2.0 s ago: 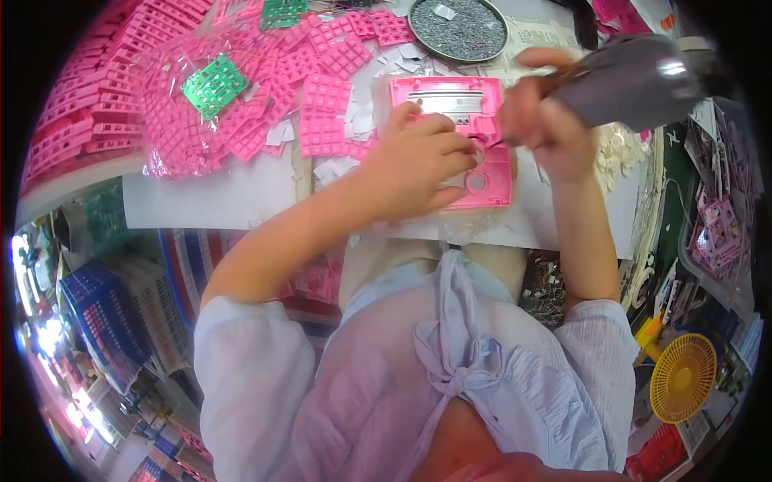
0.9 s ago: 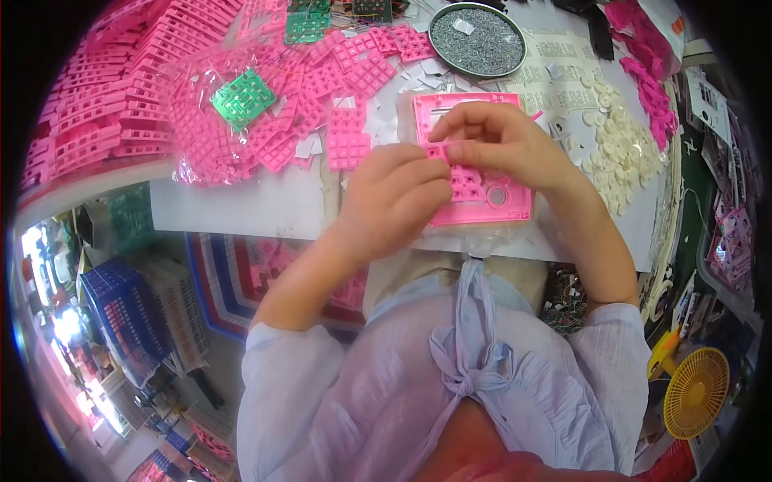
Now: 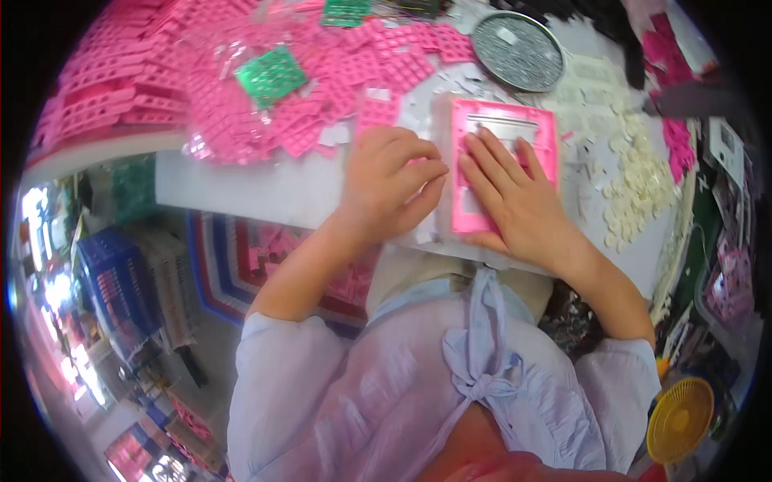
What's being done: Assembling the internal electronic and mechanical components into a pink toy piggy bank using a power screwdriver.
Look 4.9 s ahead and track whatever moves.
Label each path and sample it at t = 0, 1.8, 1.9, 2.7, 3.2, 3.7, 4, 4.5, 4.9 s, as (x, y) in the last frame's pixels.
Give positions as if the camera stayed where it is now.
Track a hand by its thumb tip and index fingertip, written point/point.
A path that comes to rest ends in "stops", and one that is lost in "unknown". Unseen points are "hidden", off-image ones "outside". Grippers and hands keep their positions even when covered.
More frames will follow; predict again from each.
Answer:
gray power screwdriver: (697, 100) (697, 100) (697, 100) (697, 100) (697, 100) (697, 100) (697, 100) (677, 73) (658, 53)
green and brown wired circuit board: (271, 76) (435, 129) (433, 127) (506, 306) (501, 168) (487, 160) (482, 154) (489, 161) (489, 161)
left hand: (434, 176)/(444, 166) (423, 138)/(456, 121) (426, 142)/(459, 121) (496, 314)/(506, 300) (476, 281)/(488, 233) (468, 223)/(471, 179) (473, 228)/(479, 177) (511, 87)/(503, 78) (514, 56)/(509, 51)
right hand: (471, 235)/(468, 152) (483, 139)/(474, 121) (489, 139)/(476, 111) (602, 323)/(608, 243) (507, 160)/(496, 138) (501, 136)/(508, 89) (495, 197)/(492, 155) unknown

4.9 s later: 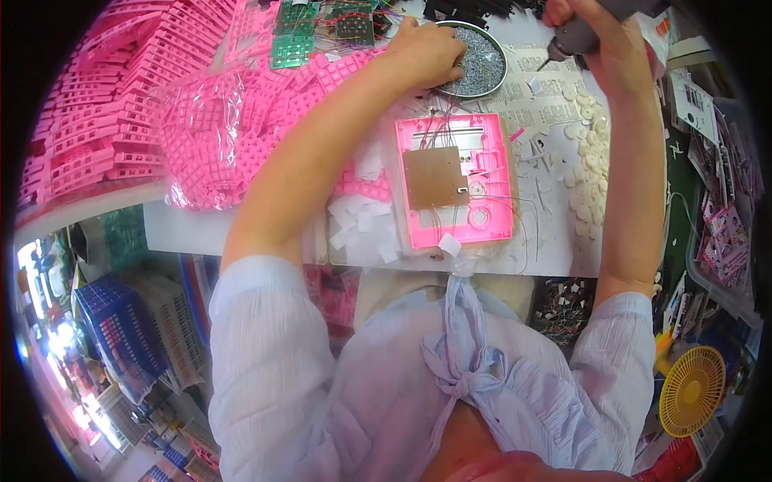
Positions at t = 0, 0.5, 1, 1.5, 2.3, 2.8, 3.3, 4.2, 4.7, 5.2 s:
gray power screwdriver: (594, 24) (650, 93) (630, 213) (585, 121) (626, 97) (619, 114) (613, 210) (600, 213) (586, 190) (578, 187)
left hand: (457, 64)/(452, 60) (465, 83)/(452, 82) (454, 209)/(458, 201) (439, 198)/(440, 180) (443, 62)/(436, 62) (455, 37)/(443, 39) (440, 243)/(439, 235) (439, 233)/(436, 221) (437, 228)/(424, 222) (431, 222)/(419, 221)
right hand: outside (599, 94)/(578, 52) (571, 238)/(540, 160) (498, 136)/(486, 104) (572, 105)/(543, 62) (554, 122)/(531, 81) (551, 241)/(522, 172) (517, 253)/(493, 193) (563, 222)/(518, 169) (522, 216)/(479, 168)

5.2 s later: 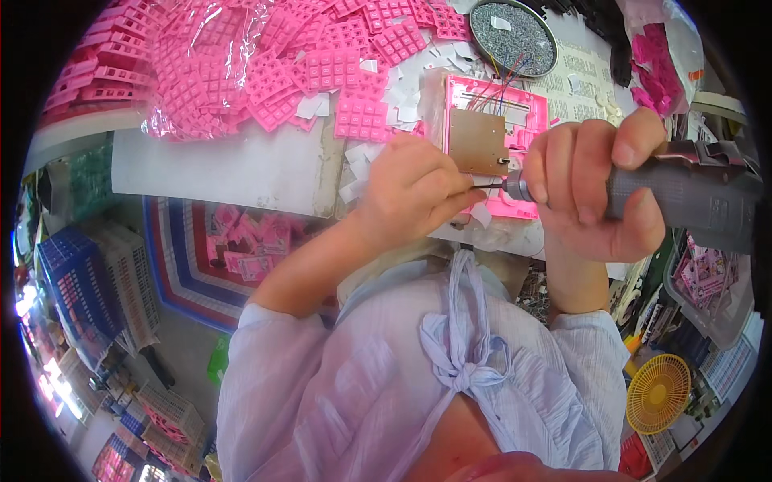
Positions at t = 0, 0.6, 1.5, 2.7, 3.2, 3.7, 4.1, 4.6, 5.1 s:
gray power screwdriver: (651, 195) (587, 106) (649, 195) (656, 110) (654, 103) (652, 97) stops
left hand: (469, 190)/(464, 186) (453, 180)/(455, 173) (467, 176)/(474, 172) (472, 206)/(477, 198) (462, 169)/(460, 157) (466, 172)/(468, 168) (462, 164)/(464, 160) (468, 177)/(476, 166) (465, 175)/(470, 165)
right hand: (647, 211)/(628, 156) (477, 99)/(492, 94) (591, 197)/(591, 147) (599, 121)/(618, 44) (494, 167)/(492, 151) (493, 181)/(495, 164) (478, 192)/(484, 182) (473, 200)/(479, 189) (480, 210)/(470, 190)

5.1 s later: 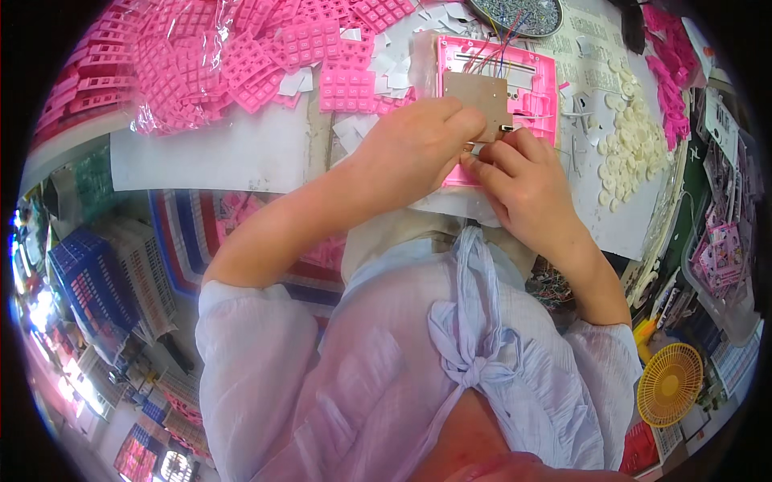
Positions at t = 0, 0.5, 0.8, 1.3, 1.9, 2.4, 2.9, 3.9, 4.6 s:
left hand: (463, 144)/(468, 132) (411, 162)/(410, 146) (410, 111)/(408, 122) (472, 93)/(476, 76) (493, 158)/(535, 77) (462, 109)/(494, 78) (442, 172)/(462, 147) (460, 92)/(472, 65) (486, 55)/(480, 41)
right hand: (483, 182)/(470, 161) (489, 187)/(461, 161) (485, 179)/(464, 143) (494, 184)/(458, 143) (530, 174)/(530, 134) (542, 157)/(551, 146) (520, 189)/(525, 179) (497, 62)/(513, 69) (510, 61)/(510, 60)

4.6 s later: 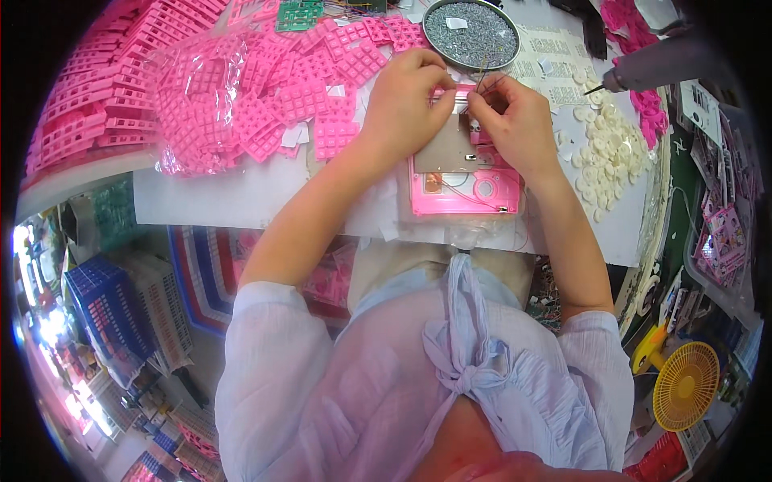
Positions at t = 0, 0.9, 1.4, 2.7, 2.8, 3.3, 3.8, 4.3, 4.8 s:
left hand: (453, 95)/(447, 82) (453, 112)/(454, 104) (466, 119)/(466, 114) (467, 108)/(464, 103) (467, 108)/(463, 103) (465, 111)/(466, 107) (462, 83)/(462, 77) (454, 98)/(445, 88) (455, 104)/(451, 96)
right hand: (473, 97)/(475, 96) (486, 125)/(486, 119) (481, 155)/(490, 155) (493, 146)/(484, 133) (494, 150)/(484, 136) (502, 140)/(485, 131) (487, 148)/(478, 130) (473, 99)/(477, 90) (479, 112)/(473, 96)

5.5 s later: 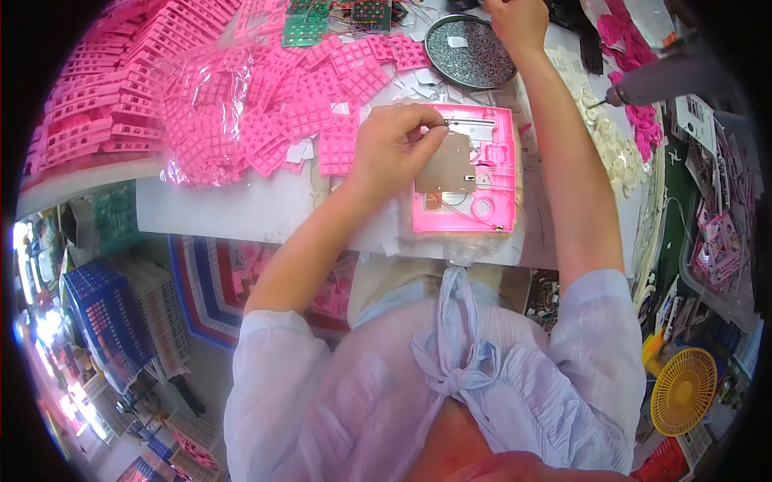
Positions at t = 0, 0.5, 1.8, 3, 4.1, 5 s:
gray power screwdriver: (661, 80) (661, 80) (661, 80) hidden hidden (635, 188)
black plastic roller mechanism: hidden (498, 177) (458, 158) (446, 168) (459, 163) (459, 163)
left hand: (440, 132)/(439, 121) (429, 126)/(427, 116) (437, 140)/(442, 133) (446, 144)/(440, 138) (485, 60)/(475, 57) (469, 176)/(475, 169)
right hand: outside (474, 153)/(452, 118) (486, 183)/(482, 136) (475, 183)/(465, 153) unknown

